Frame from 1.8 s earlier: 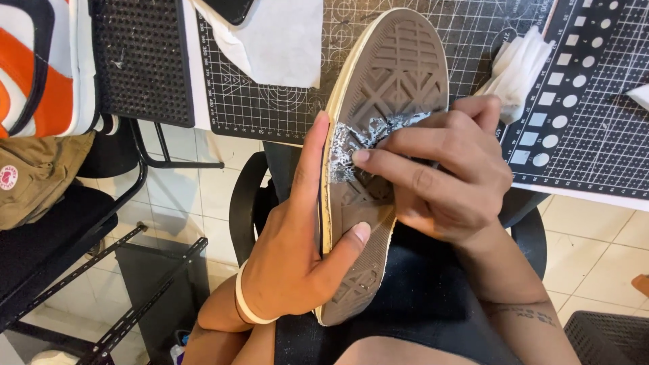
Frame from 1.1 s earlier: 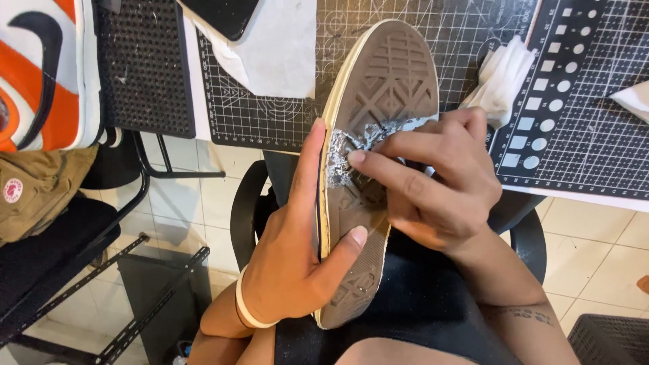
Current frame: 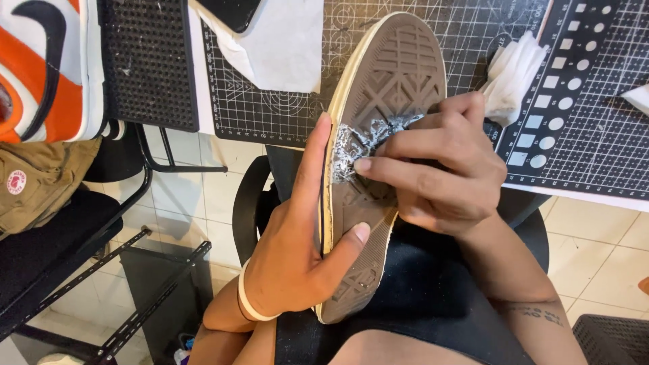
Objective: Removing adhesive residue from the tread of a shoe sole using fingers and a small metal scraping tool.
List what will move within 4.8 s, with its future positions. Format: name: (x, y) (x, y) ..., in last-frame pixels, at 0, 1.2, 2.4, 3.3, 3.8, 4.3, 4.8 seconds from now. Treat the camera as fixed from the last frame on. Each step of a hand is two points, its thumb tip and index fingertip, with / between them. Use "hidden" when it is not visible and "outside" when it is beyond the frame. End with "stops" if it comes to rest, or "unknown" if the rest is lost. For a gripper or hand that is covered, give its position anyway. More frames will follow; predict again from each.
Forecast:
sneaker with brown rubber sole: (375, 167) (375, 162) (372, 158) (368, 156) (372, 157) (369, 155) (366, 156)
left hand: (360, 225)/(321, 119) (359, 222)/(319, 117) (356, 218)/(317, 111) (352, 218)/(314, 112) (355, 217)/(317, 113) (353, 216)/(314, 112) (351, 215)/(311, 110)
right hand: (401, 169)/(363, 160) (405, 155)/(361, 147) (397, 139)/(359, 142) (384, 139)/(354, 137) (406, 141)/(362, 143) (389, 143)/(355, 143) (378, 152)/(351, 138)

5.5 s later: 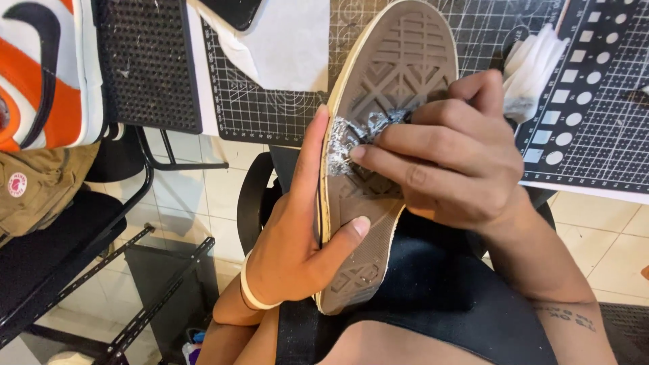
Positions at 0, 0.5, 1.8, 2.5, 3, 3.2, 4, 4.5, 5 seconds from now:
sneaker with brown rubber sole: (375, 159) (372, 159) (371, 157) (372, 156) (372, 161) (373, 162) (368, 154) (368, 150) (363, 142)
left hand: (360, 221)/(317, 112) (357, 221)/(315, 111) (357, 218)/(317, 110) (359, 220)/(317, 111) (357, 220)/(317, 112) (359, 221)/(321, 113) (353, 214)/(314, 107) (353, 211)/(314, 105) (346, 205)/(311, 100)
right hand: (387, 153)/(361, 146) (375, 153)/(354, 144) (370, 157)/(349, 146) (374, 160)/(353, 149) (380, 165)/(352, 154) (395, 140)/(356, 149) (370, 163)/(349, 144) (370, 153)/(352, 138) (358, 152)/(341, 133)

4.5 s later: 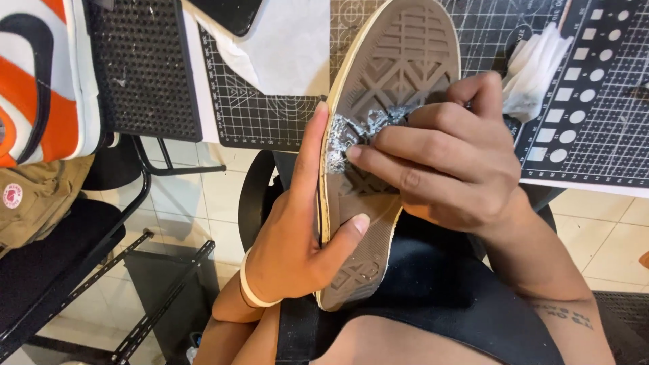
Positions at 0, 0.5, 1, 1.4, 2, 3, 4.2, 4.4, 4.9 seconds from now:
sneaker with brown rubber sole: (374, 156) (369, 148) (354, 142) (311, 146) (305, 170) (317, 164) (367, 148) (359, 146) (356, 139)
small metal scraping tool: hidden hidden hidden hidden hidden hidden (530, 92) (501, 77) (491, 56)
left hand: (360, 217)/(317, 111) (353, 212)/(314, 107) (338, 204)/(312, 95) (285, 170)/(279, 112) (235, 166)/(245, 154) (265, 209)/(241, 172) (368, 206)/(357, 77) (364, 201)/(354, 71) (360, 199)/(356, 71)
right hand: (378, 161)/(358, 145) (366, 160)/(347, 140) (389, 133)/(344, 141) (328, 124)/(315, 119) (322, 133)/(313, 136) (353, 119)/(304, 130) (472, 83)/(442, 88) (447, 66)/(420, 77) (443, 49)/(404, 64)

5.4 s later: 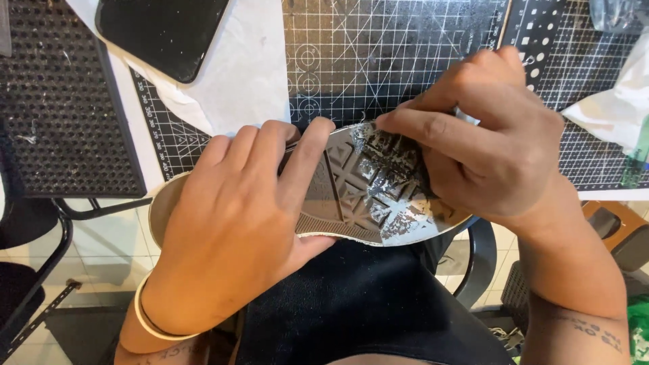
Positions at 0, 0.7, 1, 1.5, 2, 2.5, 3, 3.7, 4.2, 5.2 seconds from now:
small metal scraping tool: (464, 116) (443, 112) (444, 113) (447, 117) (453, 127) (457, 127) (447, 134) (457, 129) (452, 130) (443, 130)
left hand: (335, 241)/(320, 122) (332, 242)/(319, 122) (335, 243)/(321, 126) (334, 237)/(320, 124) (332, 240)/(321, 126) (329, 242)/(323, 127) (334, 240)/(320, 128) (335, 240)/(321, 126) (337, 243)/(320, 129) (321, 185)/(319, 126)
right hand: (432, 102)/(385, 119) (405, 98)/(367, 121) (415, 97)/(369, 128) (413, 100)/(369, 126) (418, 103)/(375, 129) (427, 101)/(375, 131) (413, 106)/(369, 134) (428, 109)/(375, 130) (403, 133)/(377, 132) (417, 98)/(367, 127)

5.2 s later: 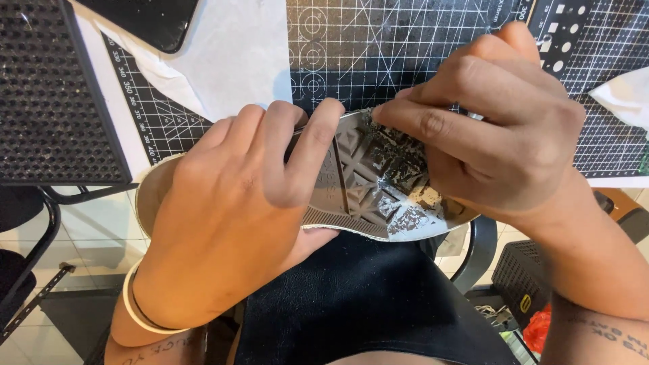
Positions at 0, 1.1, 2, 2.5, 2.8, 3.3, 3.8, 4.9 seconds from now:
small metal scraping tool: (467, 113) (484, 126) (484, 110) (470, 114) (472, 116) (469, 128) (474, 105) (475, 115)
left hand: (322, 173)/(322, 106) (337, 235)/(327, 116) stops
right hand: (437, 73)/(377, 108) (447, 98)/(389, 123) (439, 85)/(385, 111) (444, 98)/(373, 117) (439, 97)/(375, 120) (419, 103)/(396, 110) (436, 93)/(371, 116) (436, 94)/(385, 120)

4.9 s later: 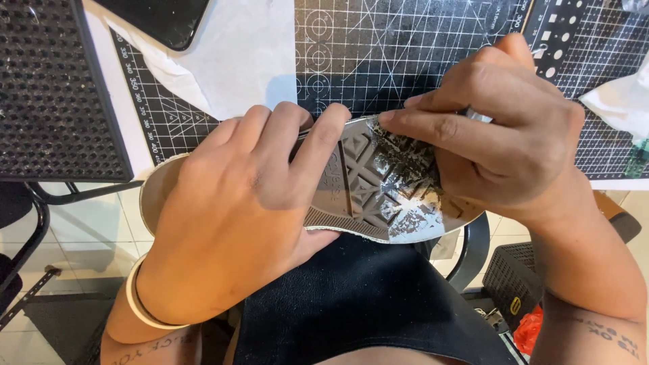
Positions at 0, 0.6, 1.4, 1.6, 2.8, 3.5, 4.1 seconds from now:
left hand: (339, 237)/(331, 113) (340, 236)/(334, 115) (335, 228)/(333, 115) (334, 233)/(334, 117) (341, 234)/(335, 114) (342, 235)/(340, 119) (352, 236)/(348, 123)
right hand: (438, 95)/(388, 120) (445, 108)/(394, 116) (428, 105)/(382, 127) (439, 94)/(391, 118) (443, 96)/(382, 124) (446, 100)/(387, 128) (465, 109)/(408, 136)

